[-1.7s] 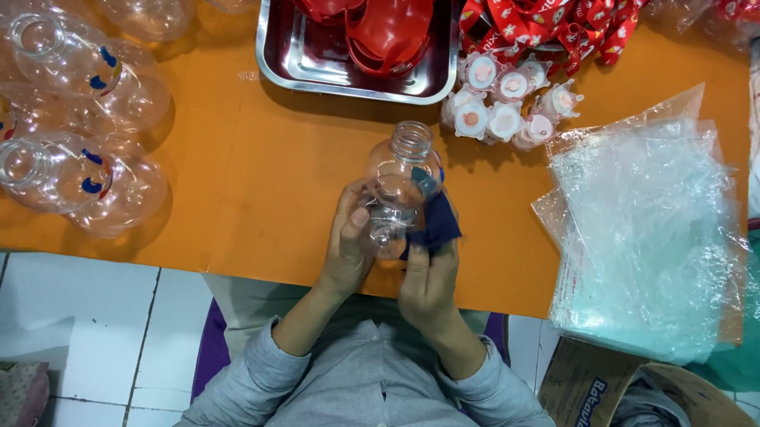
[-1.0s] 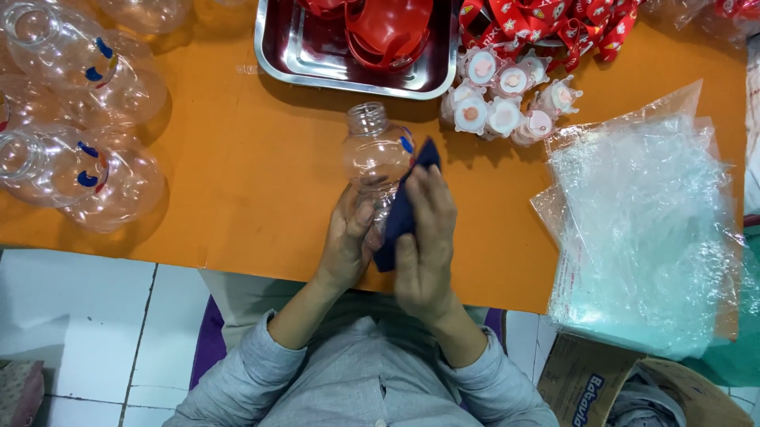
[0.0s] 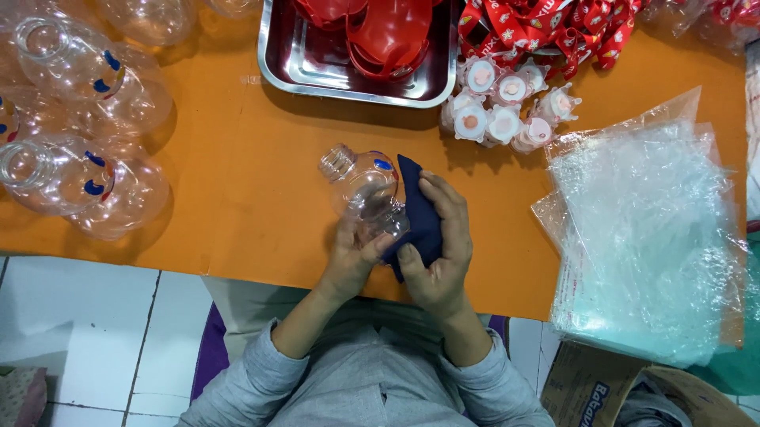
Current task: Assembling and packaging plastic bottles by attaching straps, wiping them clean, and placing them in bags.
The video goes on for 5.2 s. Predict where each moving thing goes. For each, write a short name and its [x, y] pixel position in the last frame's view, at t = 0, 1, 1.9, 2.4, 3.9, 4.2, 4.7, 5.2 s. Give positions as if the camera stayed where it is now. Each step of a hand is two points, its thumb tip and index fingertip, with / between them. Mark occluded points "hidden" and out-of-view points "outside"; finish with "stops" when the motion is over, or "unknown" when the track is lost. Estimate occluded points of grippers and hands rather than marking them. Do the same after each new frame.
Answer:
clear snowman-shaped plastic bottle: [372, 197] [360, 206] [354, 215] [377, 226] [379, 197] [375, 193] [396, 210] [396, 213]
dark blue wiping cloth: [418, 218] [418, 229] [414, 214] [419, 218] [423, 222] [423, 226] [430, 238] [423, 234]
left hand: [391, 235]/[371, 181] [373, 230]/[353, 174] [374, 232]/[350, 182] [404, 246]/[370, 191] [358, 202]/[338, 159] [352, 200]/[334, 160] [394, 225]/[368, 165] [372, 230]/[362, 176]
right hand: [397, 248]/[423, 184] [415, 252]/[416, 211] [406, 257]/[412, 209] [421, 245]/[410, 200] [432, 237]/[430, 205] [430, 244]/[435, 212] [442, 217]/[427, 199] [423, 251]/[427, 218]

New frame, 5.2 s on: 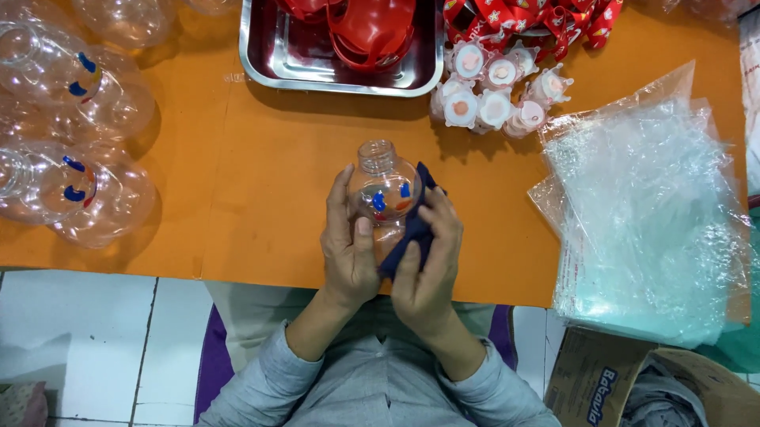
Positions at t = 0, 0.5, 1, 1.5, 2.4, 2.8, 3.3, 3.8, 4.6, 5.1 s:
clear snowman-shaped plastic bottle: [386, 205] [384, 205] [410, 219] [418, 210] [418, 216] [423, 210] [416, 201] [392, 189] [413, 223] [415, 227]
dark blue wiping cloth: [414, 225] [407, 238] [430, 232] [431, 224] [438, 236] [445, 233] [433, 222] [424, 233] [449, 241] [445, 248]
left hand: [363, 224]/[350, 170] [362, 223]/[350, 169] [385, 230]/[372, 189] [424, 244]/[387, 184] [417, 254]/[396, 178] [408, 240]/[390, 177] [427, 244]/[382, 181] [393, 228]/[366, 179] [438, 258]/[402, 192] [430, 269]/[409, 194]
right hand: [416, 242]/[418, 209] [397, 252]/[400, 234] [441, 207]/[421, 212] [452, 211]/[424, 200] [455, 203]/[418, 207] [458, 213]/[426, 207] [434, 227]/[470, 176] [402, 258]/[461, 222] [454, 218]/[432, 193] [441, 239]/[433, 197]

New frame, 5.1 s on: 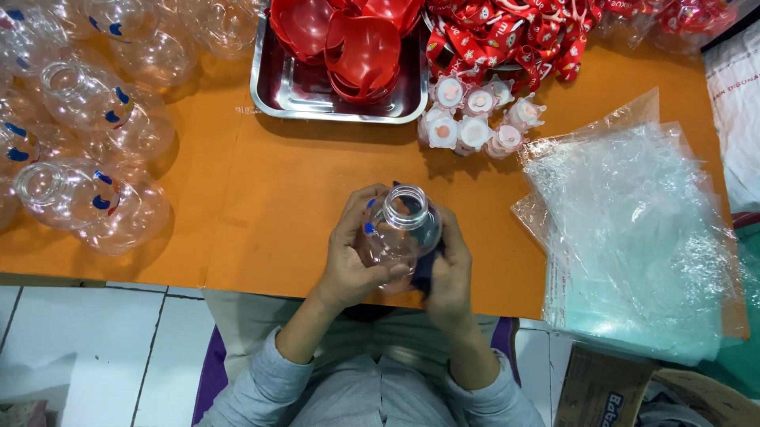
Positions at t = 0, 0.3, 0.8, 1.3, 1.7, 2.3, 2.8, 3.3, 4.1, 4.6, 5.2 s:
clear snowman-shaped plastic bottle: [399, 234] [405, 227] [360, 199] [376, 218] [376, 216] [383, 214] [401, 235] [396, 230] [413, 244] [410, 236] [391, 223]
dark blue wiping cloth: [426, 251] [431, 245] [403, 233] [428, 240] [419, 242] [420, 241] [434, 238] [424, 232] [449, 252] [442, 239] [420, 236]
left hand: [413, 271]/[395, 205] [410, 257]/[399, 205] [335, 202]/[368, 191] [400, 237]/[357, 189] [402, 240]/[359, 200] [403, 242]/[375, 195] [416, 269]/[402, 211] [416, 264]/[388, 198] [424, 286]/[402, 200] [424, 272]/[400, 209] [397, 247]/[379, 199]
right hand: [422, 243]/[415, 207] [427, 234]/[416, 207] [377, 261]/[424, 216] [429, 232]/[400, 220] [391, 269]/[436, 214] [411, 288]/[416, 231] [435, 247]/[430, 228] [420, 254]/[417, 213] [389, 277]/[413, 207] [387, 272]/[423, 207] [388, 264]/[418, 244]

